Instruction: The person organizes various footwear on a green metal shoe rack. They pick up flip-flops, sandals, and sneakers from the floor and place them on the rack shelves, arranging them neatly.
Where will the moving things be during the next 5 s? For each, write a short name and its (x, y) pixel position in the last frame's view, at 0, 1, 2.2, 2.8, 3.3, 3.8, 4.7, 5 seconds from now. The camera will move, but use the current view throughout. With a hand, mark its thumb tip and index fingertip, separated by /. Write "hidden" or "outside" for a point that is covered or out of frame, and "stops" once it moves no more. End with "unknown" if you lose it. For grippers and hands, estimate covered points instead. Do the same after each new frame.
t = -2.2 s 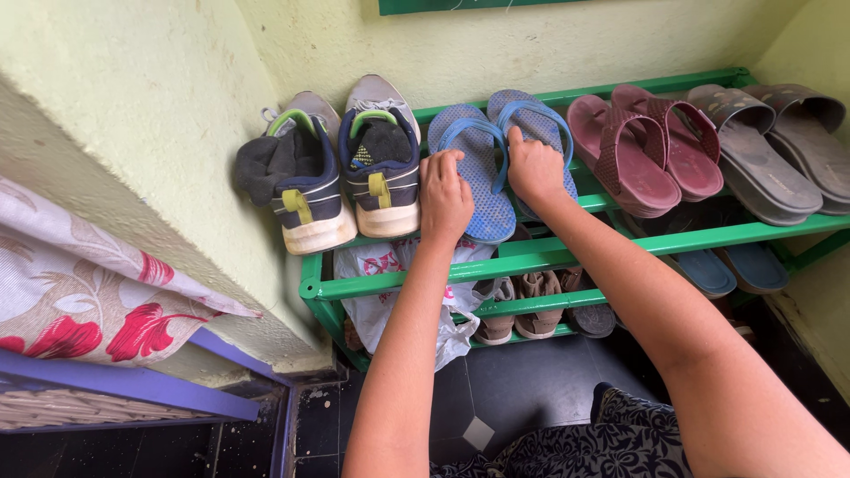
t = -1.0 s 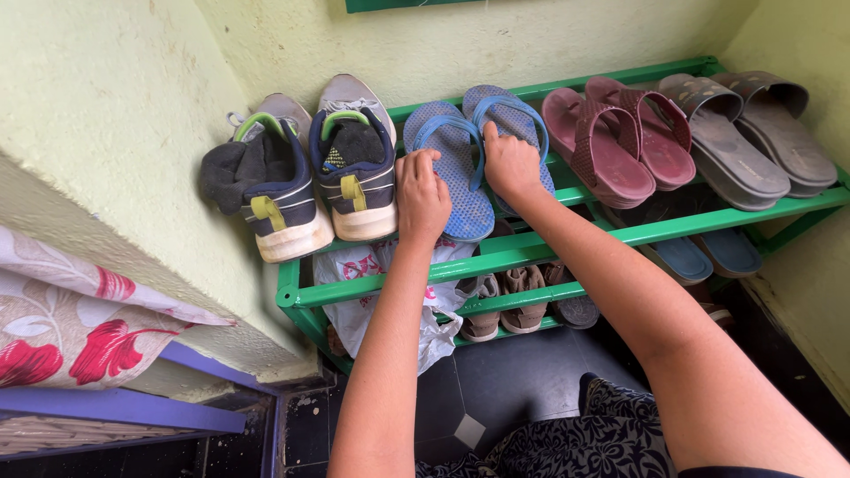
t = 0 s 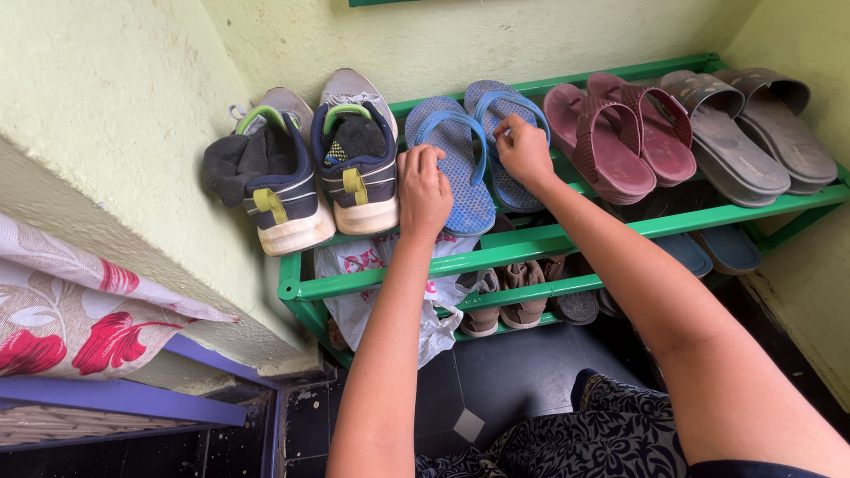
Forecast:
blue flip-flop: (449, 163) (450, 162) (440, 155) (431, 143) stops
blue flip-flop: (509, 143) (511, 139) (503, 139) (491, 134) (491, 134) (499, 138) stops
left hand: (437, 172)/(439, 157) (436, 171)/(438, 156) (434, 169)/(438, 153) (478, 185)/(475, 171) (472, 171)/(467, 165) (451, 162)/(446, 156) (479, 183)/(475, 156) (473, 176)/(464, 155)
right hand: (501, 137)/(500, 134) (493, 145)/(493, 138) (468, 128)/(481, 130) (488, 101)/(504, 111) (599, 87)/(601, 92) (479, 161)/(490, 151) (482, 158)/(488, 148) (484, 141)/(492, 138)

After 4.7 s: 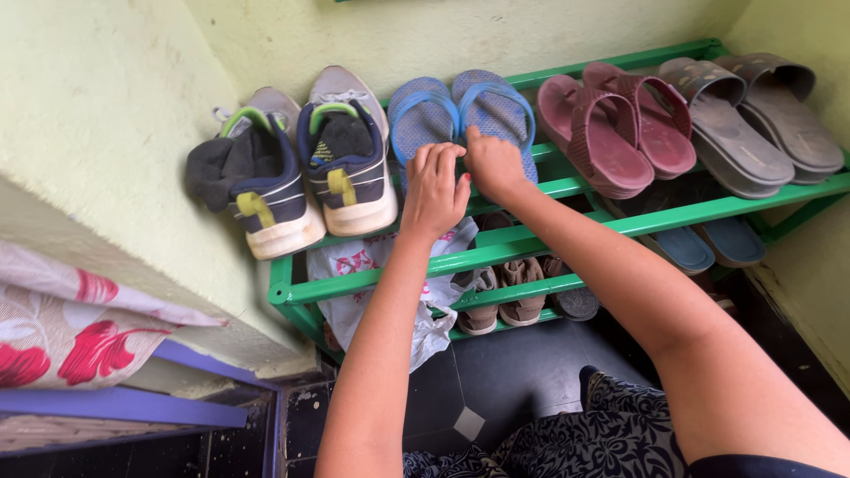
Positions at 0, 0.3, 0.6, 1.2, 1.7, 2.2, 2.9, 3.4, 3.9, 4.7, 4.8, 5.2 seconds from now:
blue flip-flop: (495, 131) (487, 132) (489, 133) (489, 133) (489, 133) (489, 133) (489, 133) (486, 132) (482, 135) stops
maroon sandal: (594, 135) (594, 135) (594, 135) (563, 124) (556, 120) stops
maroon sandal: (644, 119) (644, 119) (644, 119) (614, 106) (614, 105) (614, 105) (614, 105) (614, 105) (614, 105) (613, 107) stops
gray slide sandal: (724, 126) (724, 126) (724, 126) (724, 126) (724, 126) (706, 114) (715, 120) stops
left hand: (466, 179)/(461, 151) (459, 172)/(449, 151) (428, 160)/(424, 147) (424, 158)/(423, 148) (427, 158)/(427, 150) (446, 168)/(447, 156) (423, 168)/(421, 153) (424, 169)/(424, 152) (425, 165)/(426, 151) (420, 167)/(423, 159) stops
right hand: (471, 153)/(476, 142) (472, 136)/(480, 133) (579, 92)/(606, 91) (591, 105)/(609, 105) (649, 86)/(663, 89) (664, 96)/(673, 95) (539, 129)/(551, 127) (459, 140)/(477, 136) (439, 129)/(453, 133) (594, 83)/(600, 83) (599, 94)/(613, 96) (586, 105)/(593, 107)

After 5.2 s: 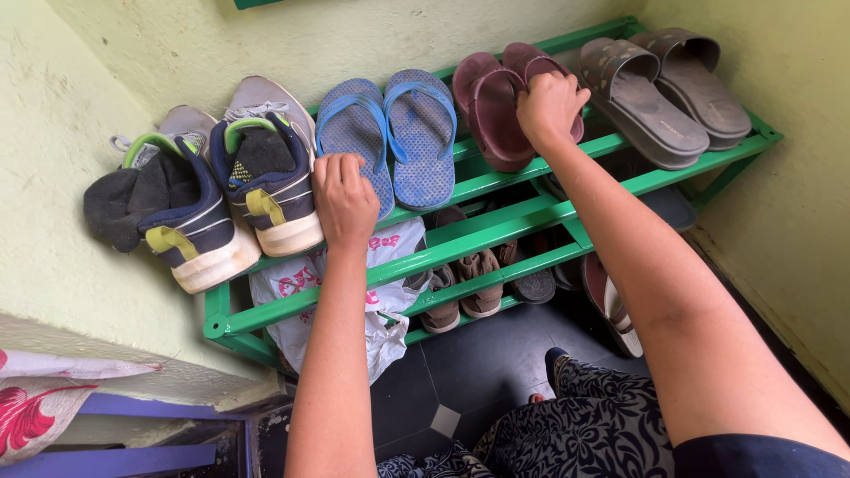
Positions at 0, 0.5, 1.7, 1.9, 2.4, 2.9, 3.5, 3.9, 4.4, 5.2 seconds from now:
blue flip-flop: (421, 139) (421, 139) (421, 139) (421, 139) (421, 139) (421, 139) (422, 131) (429, 126) (433, 123) (425, 126)
gray slide sandal: (643, 102) (643, 102) (607, 86) (602, 89) (614, 91) stops
gray slide sandal: (695, 88) (695, 88) (670, 64) (664, 72) stops
left hand: (357, 174)/(359, 165) (357, 173)/(360, 163) (391, 174)/(394, 169) (389, 173)/(391, 169) (388, 174)/(389, 173) (377, 165)/(378, 166) (360, 166)/(358, 149) (359, 165)/(358, 150) (364, 162)/(363, 155) (386, 175)/(385, 171)
right hand: (524, 96)/(532, 98) (537, 79)/(544, 88) (635, 53)/(639, 43) (632, 39)/(643, 19) (506, 94)/(527, 89) (531, 72)/(548, 61) (374, 128)/(400, 127) (390, 125)/(407, 120) (392, 123)/(414, 123) (408, 140)/(410, 141)

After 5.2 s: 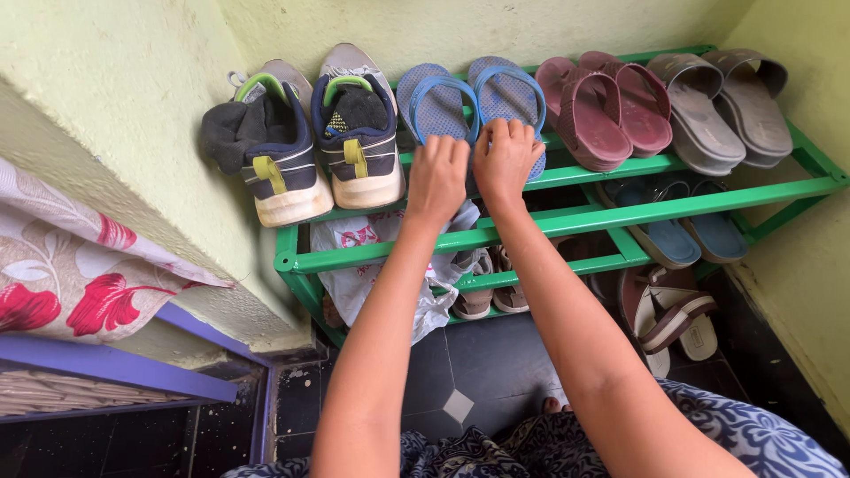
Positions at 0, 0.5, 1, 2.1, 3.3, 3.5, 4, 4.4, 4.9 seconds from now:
blue flip-flop: (509, 119) (508, 120) (504, 117) (491, 122) stops
maroon sandal: (584, 114) (584, 114) (584, 114) (577, 115) (565, 112) stops
gray slide sandal: (752, 106) (752, 106) (752, 106) (752, 106) (752, 106) (752, 106) (769, 100) (754, 102) (771, 99)
left hand: (460, 162)/(461, 158) (425, 185)/(428, 182) (422, 187)/(424, 182) (417, 189)/(420, 187) (417, 192)/(420, 189) (416, 191)/(419, 189) (415, 189)/(416, 187) (444, 179)/(451, 170) (610, 130)/(621, 115)
right hand: (484, 132)/(487, 133) (478, 142)/(485, 138) (464, 112)/(481, 116) (604, 81)/(620, 78) (597, 96)/(606, 99) (593, 93)/(599, 100) (703, 85)/(705, 84) (723, 116)/(719, 114) (726, 111)/(749, 114)

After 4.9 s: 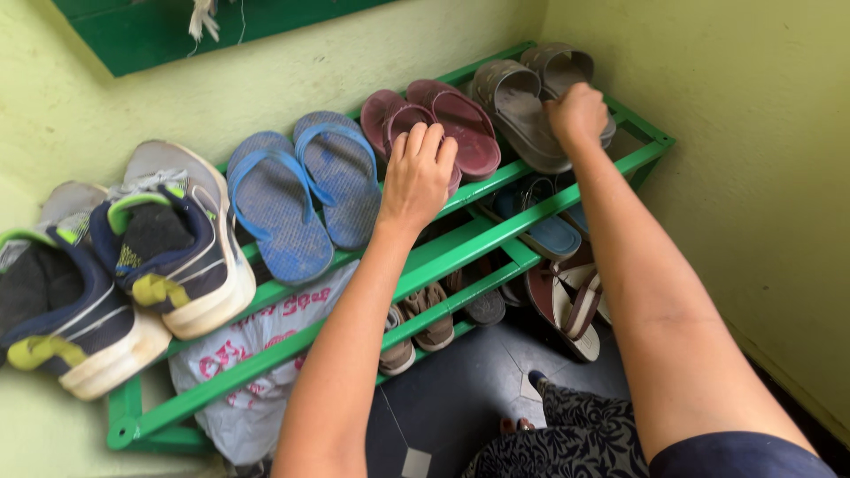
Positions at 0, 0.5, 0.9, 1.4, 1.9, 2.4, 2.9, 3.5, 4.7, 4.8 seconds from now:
gray slide sandal: (522, 116) (524, 110) (531, 106) (541, 106) (541, 106) (541, 106) (531, 109) (531, 107) (514, 101) (514, 101)
left hand: (442, 162)/(446, 147) (427, 163)/(429, 159) (426, 164)/(427, 162) (424, 165)/(425, 162) (422, 164)/(423, 163) (423, 164)/(424, 162) (422, 165)/(423, 165) (424, 164)/(425, 165) (338, 157)/(343, 151) (341, 158)/(345, 152)
right hand: (547, 105)/(566, 103) (510, 138)/(548, 109) (527, 135)/(559, 111) (573, 98)/(611, 75) (603, 119)/(631, 94) (597, 123)/(623, 90) (582, 130)/(615, 96) (588, 154)/(617, 118) (435, 127)/(449, 121) (433, 124)/(447, 120)

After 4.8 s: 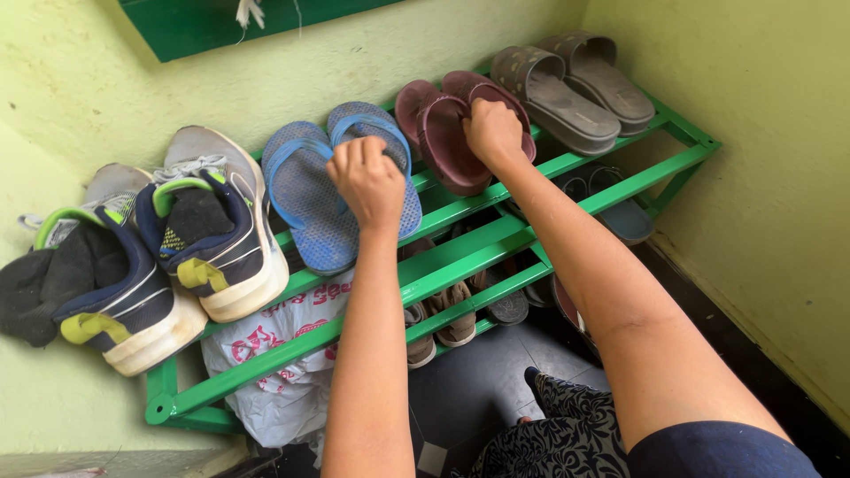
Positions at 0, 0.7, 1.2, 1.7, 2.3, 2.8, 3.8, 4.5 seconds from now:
blue flip-flop: (376, 167) (363, 165) (359, 176) (365, 172) stops
maroon sandal: (493, 117) (480, 112) (477, 121) (477, 121) (477, 121) (477, 121) (479, 117) (477, 124)
left hand: (376, 151)/(381, 146) (394, 160)/(395, 158) (294, 209)/(295, 206) (303, 210)/(302, 208) (301, 210)/(300, 194) stops
right hand: (466, 121)/(479, 117) (457, 116)/(473, 110) (425, 102)/(434, 102) (325, 174)/(355, 176) (330, 161)/(349, 169) (370, 116)/(392, 119) (457, 125)/(467, 124) (332, 170)/(357, 164)

